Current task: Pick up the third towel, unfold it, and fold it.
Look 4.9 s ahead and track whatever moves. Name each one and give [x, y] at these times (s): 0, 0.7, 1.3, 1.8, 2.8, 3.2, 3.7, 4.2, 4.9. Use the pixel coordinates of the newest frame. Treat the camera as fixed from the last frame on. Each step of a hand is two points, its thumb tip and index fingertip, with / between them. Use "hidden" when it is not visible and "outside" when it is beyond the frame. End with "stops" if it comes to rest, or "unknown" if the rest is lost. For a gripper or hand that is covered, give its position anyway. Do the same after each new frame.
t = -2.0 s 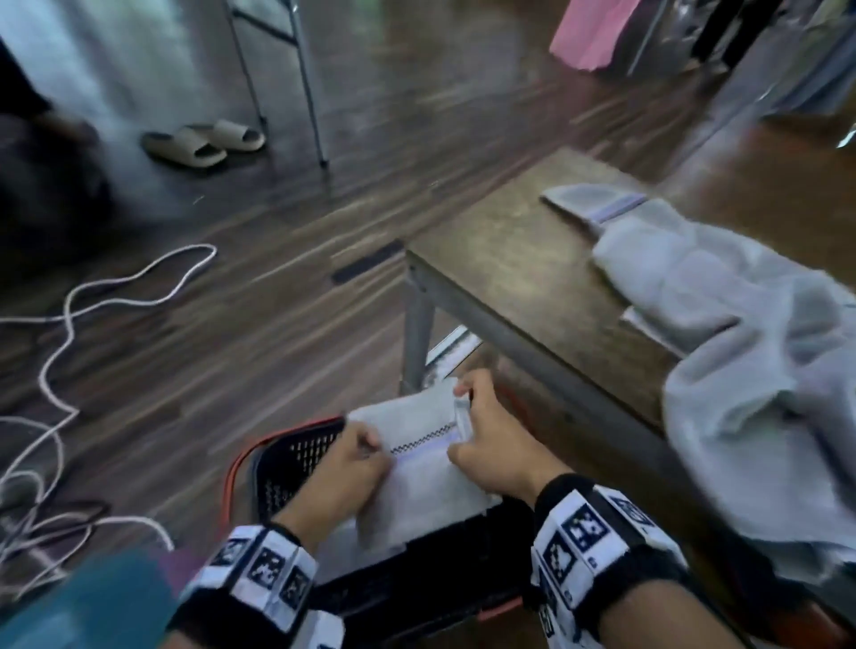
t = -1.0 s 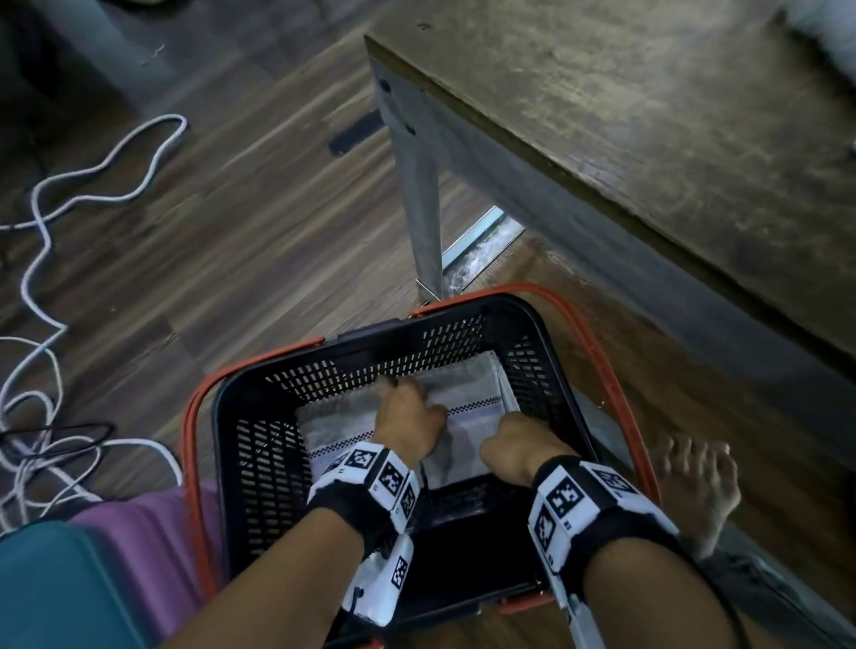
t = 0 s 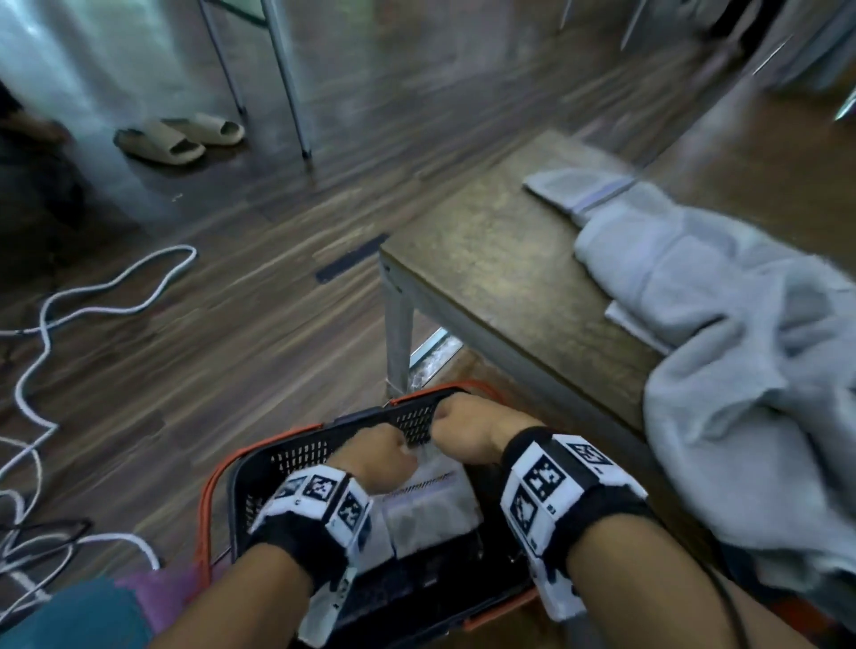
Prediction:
left hand: [415, 457]/[412, 468] outside outside outside outside outside outside outside outside
right hand: [430, 430]/[431, 438] outside outside unknown

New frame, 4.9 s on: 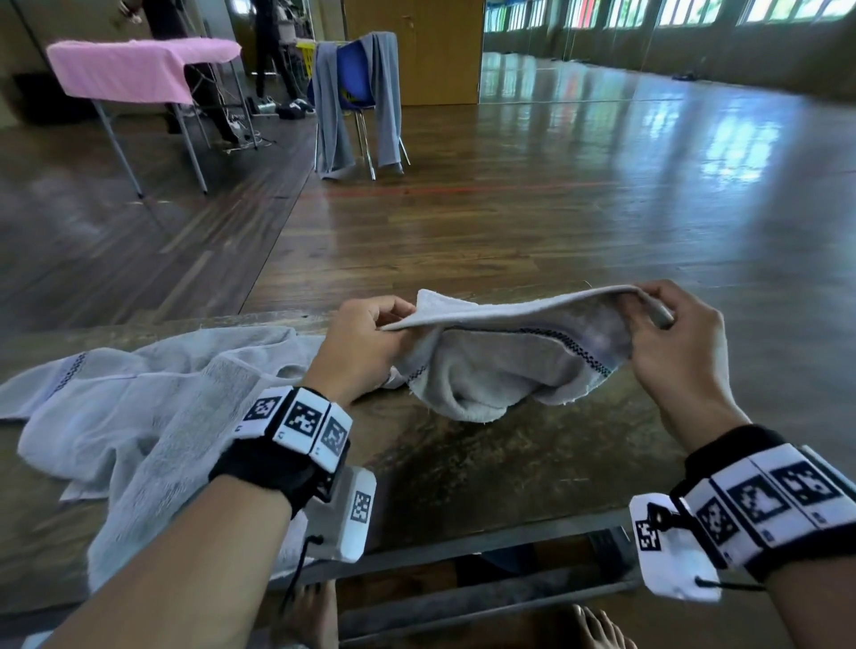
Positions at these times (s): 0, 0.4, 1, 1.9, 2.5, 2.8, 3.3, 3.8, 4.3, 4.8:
light grey towel with checkered stripe: [506, 351] [499, 391] [513, 435] [472, 256] [433, 278] [399, 266] [440, 300] [467, 347] [507, 419] [495, 410]
left hand: [442, 324]/[429, 330] [431, 338]/[415, 356] [490, 404]/[477, 416] [381, 229]/[384, 216] [354, 244]/[364, 250] [322, 227]/[332, 224] [369, 290]/[371, 315] [394, 369]/[377, 388] [410, 423]/[374, 437] [406, 390]/[378, 414]
right hand: [626, 296]/[618, 293] [587, 352]/[590, 366] [525, 409]/[517, 417] [570, 223]/[563, 219] [516, 271]/[514, 262] [493, 263]/[495, 254] [528, 282]/[526, 279] [594, 380]/[585, 381] [641, 450]/[645, 464] [578, 418]/[580, 419]

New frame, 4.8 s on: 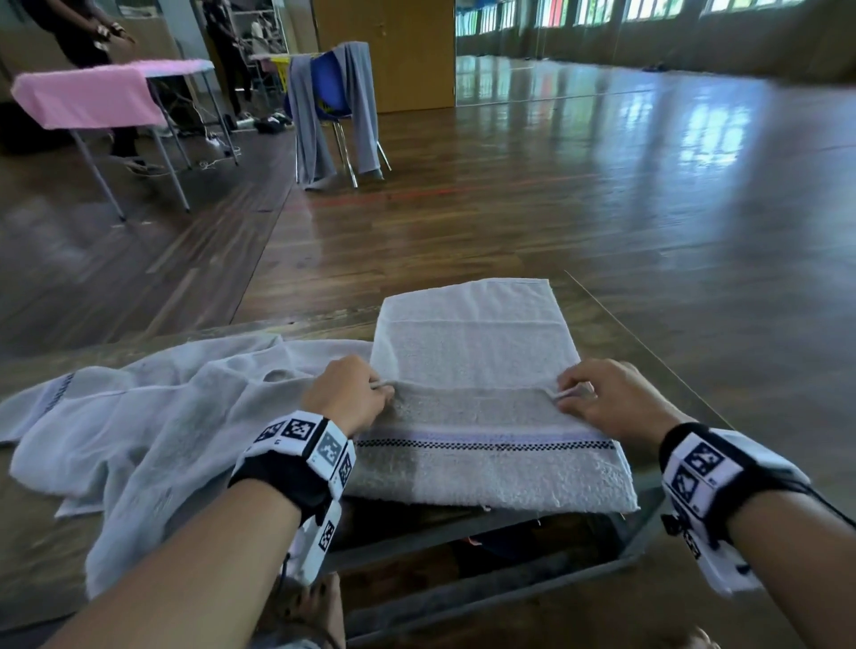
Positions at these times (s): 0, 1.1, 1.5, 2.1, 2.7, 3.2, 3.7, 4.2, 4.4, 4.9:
light grey towel with checkered stripe: [479, 399] [489, 405] [495, 428] [498, 416] [516, 418] [519, 420] [523, 416] stops
left hand: [392, 386]/[365, 411] [398, 349]/[370, 374] [408, 385]/[386, 389] [416, 345]/[413, 338] [525, 359]/[516, 350] [519, 357]/[515, 352] [538, 346]/[530, 343] [539, 334]/[534, 335] [530, 332]/[527, 335] [531, 326]/[522, 332]
right hand: [560, 400]/[562, 400] [588, 359]/[595, 365] [555, 401]/[576, 408] [581, 382]/[582, 393] [539, 309]/[544, 303] [523, 347]/[530, 330] [541, 323]/[549, 328] [549, 321]/[548, 337] [544, 332]/[538, 331] [546, 340]/[539, 331]

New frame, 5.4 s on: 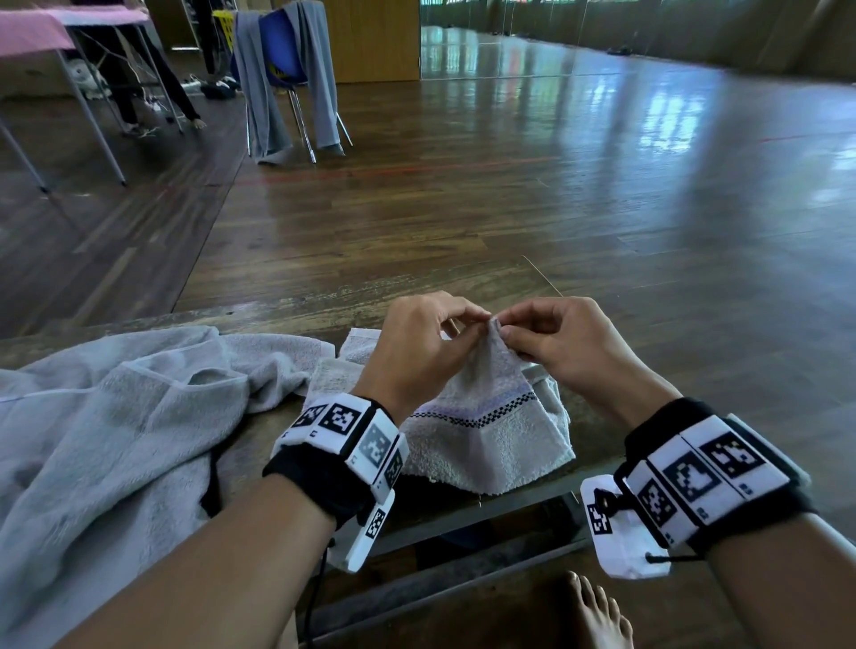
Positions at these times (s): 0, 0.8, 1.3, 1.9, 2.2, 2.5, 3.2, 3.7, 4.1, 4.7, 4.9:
light grey towel with checkered stripe: [475, 415] [473, 415] [477, 413] [477, 419] [476, 396] [488, 402] [477, 405] [470, 403] [474, 393] [504, 188] [462, 269]
left hand: [486, 322]/[490, 316] [484, 323]/[484, 324] [492, 337]/[477, 333] [500, 361]/[492, 356] [464, 343]/[429, 355] [421, 364]/[408, 366] [391, 348]/[387, 342] [344, 360]/[363, 356] [348, 340]/[361, 324] [328, 166]/[325, 144] [345, 297]/[341, 291]
right hand: [496, 335]/[490, 328] [495, 335]/[492, 332] [492, 329]/[499, 328] [498, 334]/[493, 331] [576, 298]/[572, 300] [608, 317]/[606, 321] [599, 336]/[601, 339] [588, 328]/[590, 331] [600, 313]/[601, 318] [693, 186]/[705, 182] [621, 295]/[623, 297]

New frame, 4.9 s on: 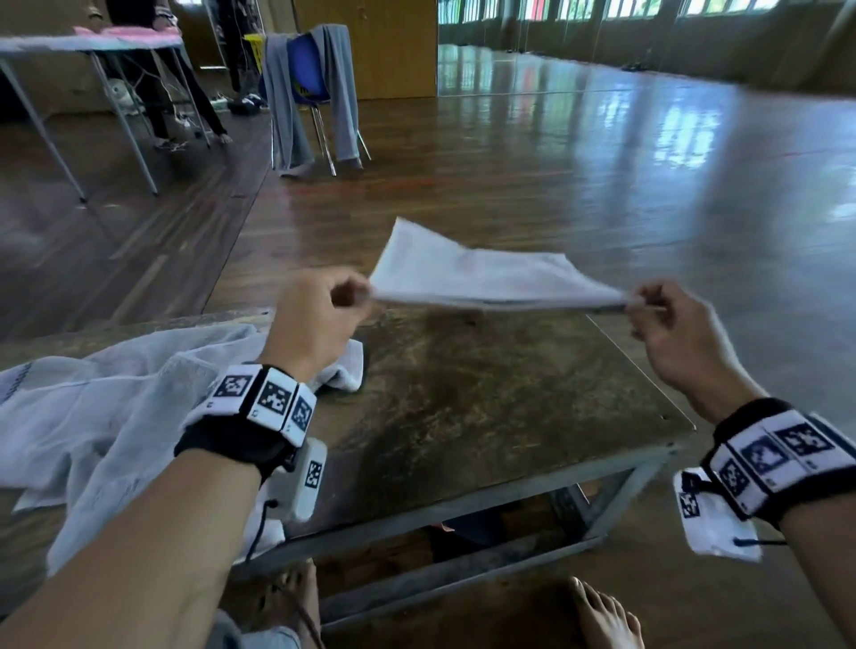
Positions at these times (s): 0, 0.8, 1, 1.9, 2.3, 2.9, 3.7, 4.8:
light grey towel with checkered stripe: [481, 274] [496, 408] [493, 392] [506, 270] [491, 362] [489, 363] [492, 407] [482, 414]
left hand: [378, 297]/[375, 292] [390, 397]/[378, 396] [396, 349]/[388, 354] [386, 272]/[384, 257] [392, 373]/[377, 379] [402, 365]/[392, 353] [491, 418]/[483, 374] [455, 411]/[429, 366]
right hand: [626, 300]/[627, 301] [602, 378]/[602, 393] [589, 338]/[590, 346] [628, 280]/[625, 264] [600, 383]/[606, 375] [590, 384]/[603, 375] [489, 430]/[491, 374] [497, 405]/[521, 382]

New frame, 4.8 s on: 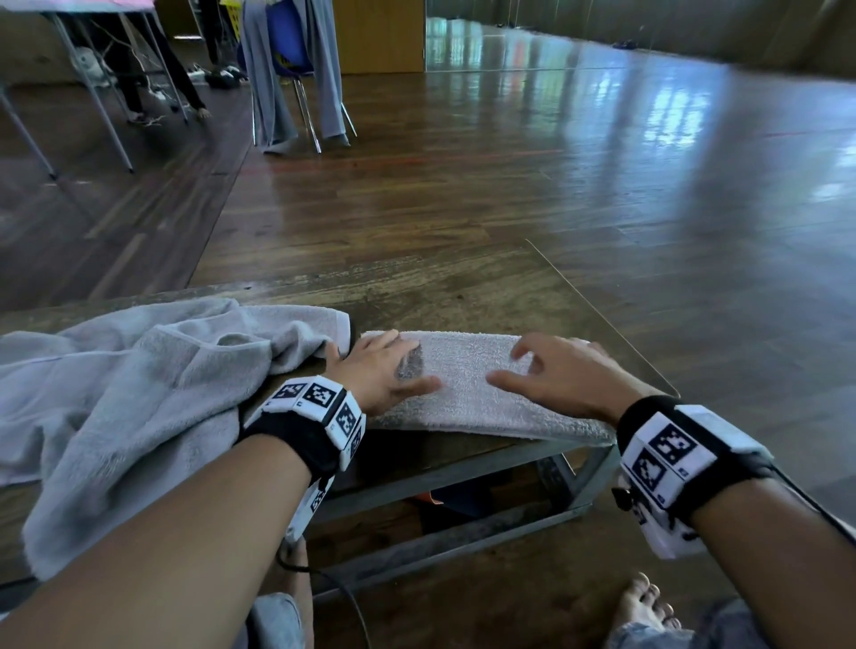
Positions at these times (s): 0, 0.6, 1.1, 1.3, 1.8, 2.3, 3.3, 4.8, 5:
light grey towel with checkered stripe: [471, 384] [474, 352] [471, 349] [473, 350] [476, 315] [450, 388] [435, 382] [480, 373] [480, 373]
left hand: [444, 381]/[417, 338] [412, 365]/[406, 358] [381, 381]/[434, 372] [406, 374]/[431, 368] [424, 290]/[419, 303] [408, 351]/[394, 363] [402, 331]/[364, 324] [459, 354]/[436, 321] [457, 349]/[418, 334]
right hand: [486, 373]/[510, 352] [492, 371]/[495, 356] [548, 391]/[505, 344] [548, 393]/[504, 341] [484, 385]/[481, 351] [495, 363]/[494, 374] [474, 340]/[476, 330] [494, 362]/[526, 325] [495, 362]/[525, 325]

